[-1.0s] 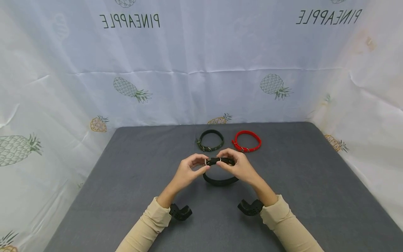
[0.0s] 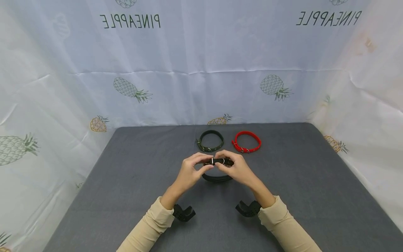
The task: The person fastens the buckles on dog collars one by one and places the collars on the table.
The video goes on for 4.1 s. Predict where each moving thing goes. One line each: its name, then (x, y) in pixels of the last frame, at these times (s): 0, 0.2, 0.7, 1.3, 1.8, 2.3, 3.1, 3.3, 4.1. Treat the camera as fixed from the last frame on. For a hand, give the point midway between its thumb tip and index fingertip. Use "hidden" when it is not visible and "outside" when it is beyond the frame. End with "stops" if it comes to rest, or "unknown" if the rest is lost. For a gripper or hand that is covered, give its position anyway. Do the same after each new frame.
left hand: (213, 164) (212, 163) (212, 162) (212, 162) (212, 162) (210, 160) (206, 158) (204, 157) (197, 153)

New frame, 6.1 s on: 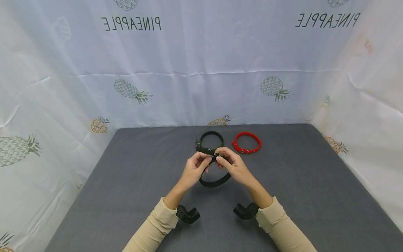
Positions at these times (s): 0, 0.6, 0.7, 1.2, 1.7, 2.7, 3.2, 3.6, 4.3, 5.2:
right hand: (216, 157) (215, 156) (215, 157) (213, 159) (214, 162) (217, 161) (220, 159) (219, 158) (219, 163) (220, 166)

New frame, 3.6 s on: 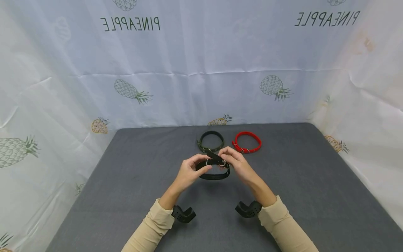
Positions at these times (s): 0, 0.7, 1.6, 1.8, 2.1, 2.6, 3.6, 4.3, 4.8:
left hand: (212, 165) (213, 165) (214, 165) (214, 165) (213, 165) (210, 162) (211, 165) (202, 157) (200, 157)
right hand: (219, 157) (219, 163) (220, 165) (220, 165) (218, 164) (218, 164) (218, 167) (222, 164) (223, 164)

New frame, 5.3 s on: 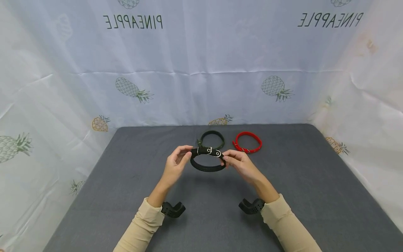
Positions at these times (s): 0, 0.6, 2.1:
black dog collar: (208, 159) (200, 150) hidden
left hand: (191, 152) (186, 158) unknown
right hand: (221, 160) (211, 154) unknown

